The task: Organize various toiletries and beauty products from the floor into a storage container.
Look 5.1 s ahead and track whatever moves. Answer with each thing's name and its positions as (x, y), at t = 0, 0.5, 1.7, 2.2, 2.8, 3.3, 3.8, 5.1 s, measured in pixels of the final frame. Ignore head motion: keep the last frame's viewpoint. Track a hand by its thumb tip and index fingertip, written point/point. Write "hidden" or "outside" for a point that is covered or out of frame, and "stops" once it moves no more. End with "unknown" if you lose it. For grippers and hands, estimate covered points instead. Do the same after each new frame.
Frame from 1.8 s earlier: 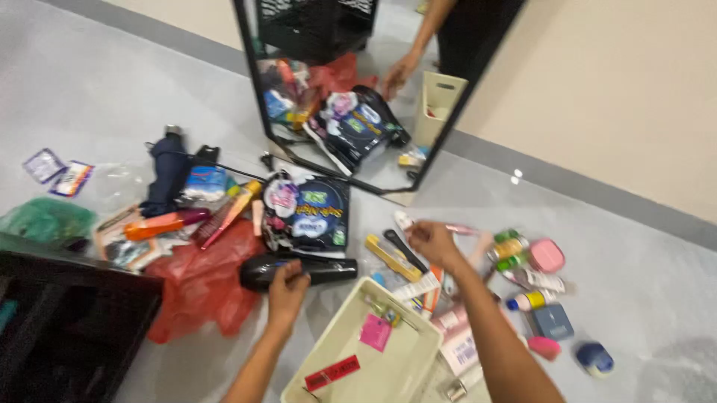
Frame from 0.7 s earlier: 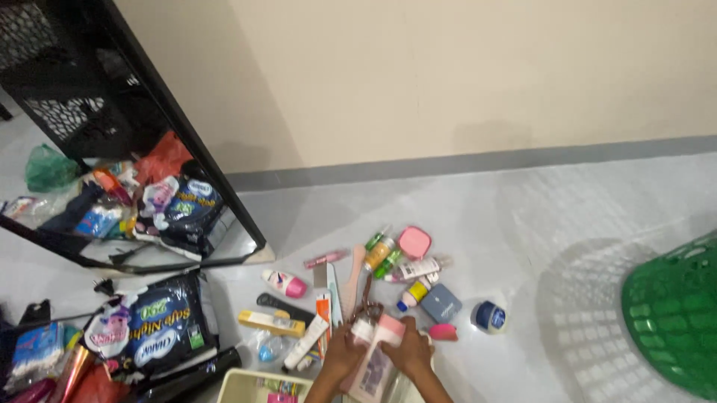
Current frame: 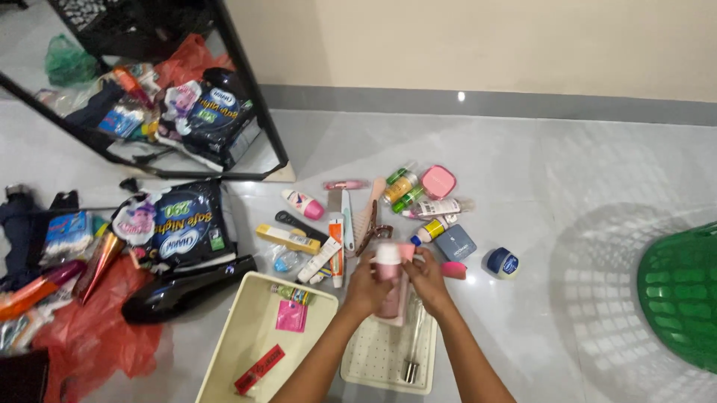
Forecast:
cream storage container: (267, 341) (267, 341) (267, 341) (265, 358) (264, 360) (258, 353) stops
pink bottle with white cap: (388, 280) (299, 285) (237, 298) (249, 287) (243, 306) (241, 307) (241, 307) (241, 298)
pale pink lotion bottle: (401, 280) (381, 281) (354, 294) (354, 294) (354, 294) (354, 294) (376, 285) (259, 316)
small gold-capped bottle: (291, 293) hidden hidden (273, 293) (255, 298) stops
left hand: (394, 283)/(376, 254) (301, 289)/(278, 256) (234, 317)/(223, 284) (245, 302)/(233, 272) (233, 327)/(228, 290) (315, 305)/(318, 279) (378, 299)/(367, 276) (230, 317)/(226, 306)
right hand: (404, 262)/(409, 252) (391, 257)/(394, 246) (287, 303)/(285, 289) (269, 302)/(266, 290) (260, 314)/(258, 298) (389, 269)/(390, 261) (370, 300)/(374, 289) (266, 329)/(260, 290)

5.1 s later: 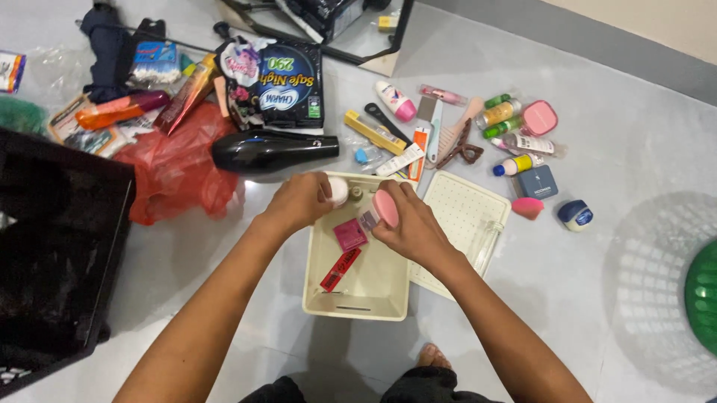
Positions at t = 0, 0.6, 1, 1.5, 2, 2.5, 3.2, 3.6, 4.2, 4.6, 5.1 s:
pale pink lotion bottle: (381, 210) (318, 216) (329, 219) (322, 219) (326, 217) (321, 222) stops
orange and green toothpaste tube: (418, 153) (418, 153) (418, 153) (418, 153) (418, 153) (418, 153) (418, 153) (426, 147) (363, 139) (340, 152) (311, 263)
white cream tube: (400, 160) (400, 160) (400, 160) (400, 160) (400, 160) (400, 160) (404, 164) (417, 182) (429, 171) (395, 174) (384, 213)
square magenta packet: (350, 234) (352, 233) (353, 233) (376, 211) stops
left hand: (330, 205)/(326, 194) (317, 246)/(322, 193) (328, 249)/(334, 196) (320, 244)/(327, 198) (329, 246)/(328, 196) (360, 193)/(354, 162) (358, 195)/(358, 181) (361, 193)/(359, 181) (371, 155)/(374, 141) (346, 164)/(350, 159) (306, 247)/(316, 238)
right hand: (379, 225)/(379, 187) (334, 222)/(338, 223) (356, 257)/(343, 240) (350, 261)/(340, 252) (352, 267)/(340, 255) (398, 204)/(397, 193) (393, 192)/(395, 164) (418, 191)/(412, 175) (412, 178)/(403, 165) (378, 198)/(376, 189) (388, 221)/(389, 204)

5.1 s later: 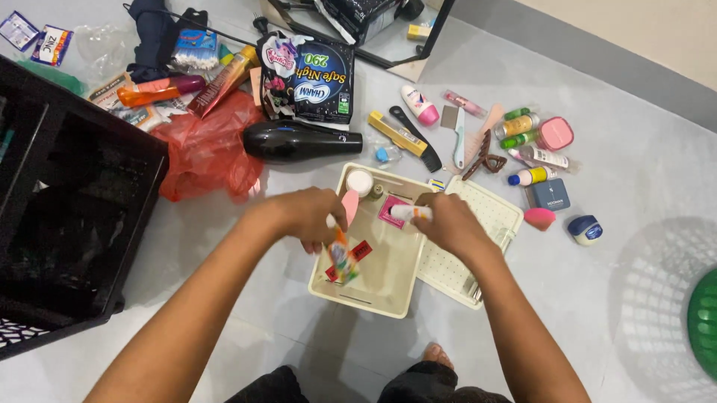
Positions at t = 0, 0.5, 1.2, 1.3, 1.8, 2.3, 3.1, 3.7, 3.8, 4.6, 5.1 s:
orange and green toothpaste tube: (342, 252) (337, 257) (339, 268) (334, 266) (326, 255) (286, 264) (333, 254) (330, 260) (330, 262) (328, 277) (328, 277)
white cream tube: (409, 213) (342, 245) (339, 240) (338, 240) (339, 241) (337, 244) hidden hidden hidden (330, 242) hidden
left hand: (334, 237)/(343, 231) (326, 258)/(319, 242) (334, 267)/(321, 250) (329, 261)/(316, 244) (325, 251)/(318, 248) (301, 261)/(292, 267) (327, 258)/(318, 247) (327, 259)/(322, 240) (326, 259)/(322, 238) (341, 207)/(333, 200) (442, 180)/(443, 167)
right hand: (414, 220)/(415, 204) (352, 252)/(345, 241) (348, 245)/(346, 239) (347, 246)/(347, 238) (345, 251)/(342, 243) (349, 258)/(344, 248) (338, 273)/(335, 260) (341, 275)/(336, 251) (340, 275)/(337, 253) (353, 252)/(349, 240) (492, 202)/(494, 193)

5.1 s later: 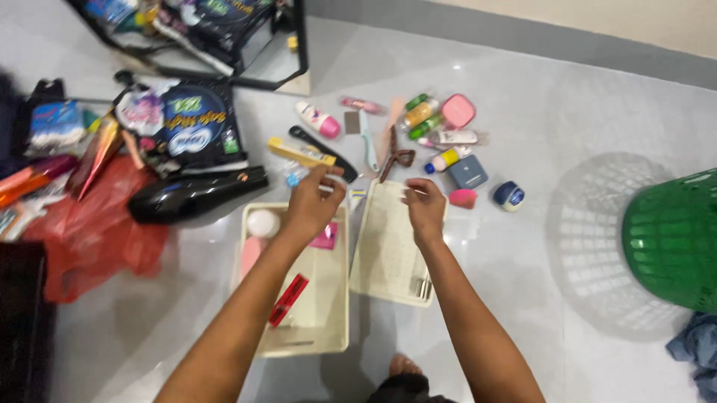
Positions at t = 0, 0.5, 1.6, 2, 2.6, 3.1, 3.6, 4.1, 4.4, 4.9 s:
blue-grey box: (467, 172) (465, 174) (308, 232) (303, 225) (313, 225) stops
yellow bottle with blue cap: (446, 160) (446, 160) (446, 160) (446, 160) (449, 160) (407, 163) (284, 245) (282, 233) stops
left hand: (342, 188)/(341, 174) (353, 186)/(353, 176) (262, 213)/(262, 200) (282, 200)/(283, 186) (335, 178)/(333, 169) (291, 193)/(290, 180) (248, 224)/(247, 209) (266, 213)/(267, 198) (285, 204)/(285, 190) (279, 184)/(278, 170)
right hand: (408, 191)/(408, 181) (454, 185)/(483, 160) (324, 241)/(311, 212) (307, 236)/(305, 221) (447, 180)/(441, 153) (395, 180)/(407, 158) (288, 256)/(286, 233) (319, 207)/(321, 198) (386, 157)/(387, 149) (329, 171)/(329, 163)

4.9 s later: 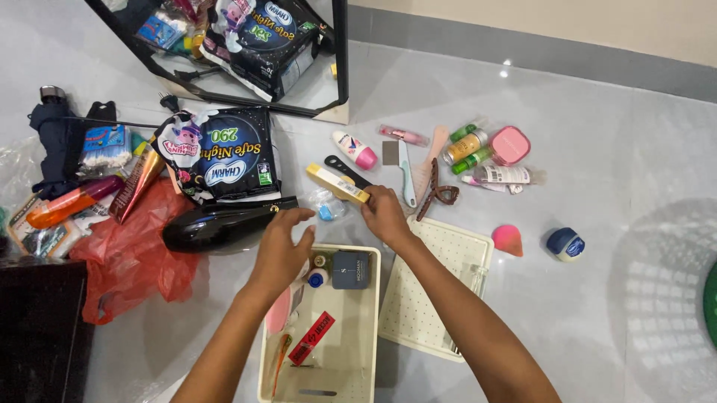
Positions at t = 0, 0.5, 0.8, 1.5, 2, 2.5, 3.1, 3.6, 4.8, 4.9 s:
long yellow box: (338, 184) (338, 229) (318, 243) (315, 297) (288, 303) (313, 312) (313, 312) (352, 310) (362, 301) (363, 300)
left hand: (310, 230)/(310, 215) (305, 231)/(300, 194) (309, 244)/(292, 202) (308, 293)/(299, 253) (293, 288)/(294, 262) (304, 272)/(306, 254) (323, 278)/(323, 266) (313, 279)/(316, 264) (431, 285)/(435, 266) (450, 306)/(452, 281)
right hand: (364, 207)/(364, 199) (371, 253)/(366, 264) (348, 289)/(357, 269) (326, 298)/(314, 248) (307, 304)/(298, 280) (329, 296)/(332, 271) (344, 277)/(346, 266) (369, 319)/(358, 298) (476, 269)/(488, 257) (474, 273)/(491, 256)

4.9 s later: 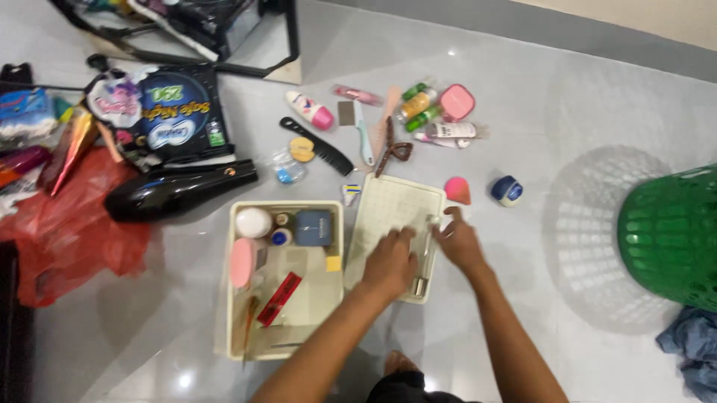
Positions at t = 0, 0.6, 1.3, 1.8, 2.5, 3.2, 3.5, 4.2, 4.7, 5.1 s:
orange and green toothpaste tube: (249, 325) (249, 325) (249, 325) (249, 325) (249, 325) (249, 325) (249, 325) (271, 297) (268, 307) (246, 307)
clear bottle with silver cap: (425, 257) (364, 207) hidden hidden (260, 247) stops
brown hair claw clip: (392, 149) (392, 149) (392, 149) (392, 149) (365, 158) (284, 255) (276, 259) (294, 257) stops
left hand: (412, 257)/(412, 234) (354, 242)/(346, 216) (260, 257)/(265, 254) (290, 234)/(278, 217) (254, 200)/(251, 189) (221, 290)/(217, 275) (230, 295)/(229, 278) (232, 286)/(231, 257) (250, 271)/(241, 236) (242, 267)/(236, 261)
right hand: (432, 228)/(446, 212) (389, 189)/(388, 173) (352, 223)/(342, 212) (345, 203)/(340, 195) (359, 172)/(365, 149) (292, 285)/(283, 264) (293, 283)/(276, 266) (309, 289)/(300, 273) (303, 293)/(297, 280) (273, 297)/(271, 289)

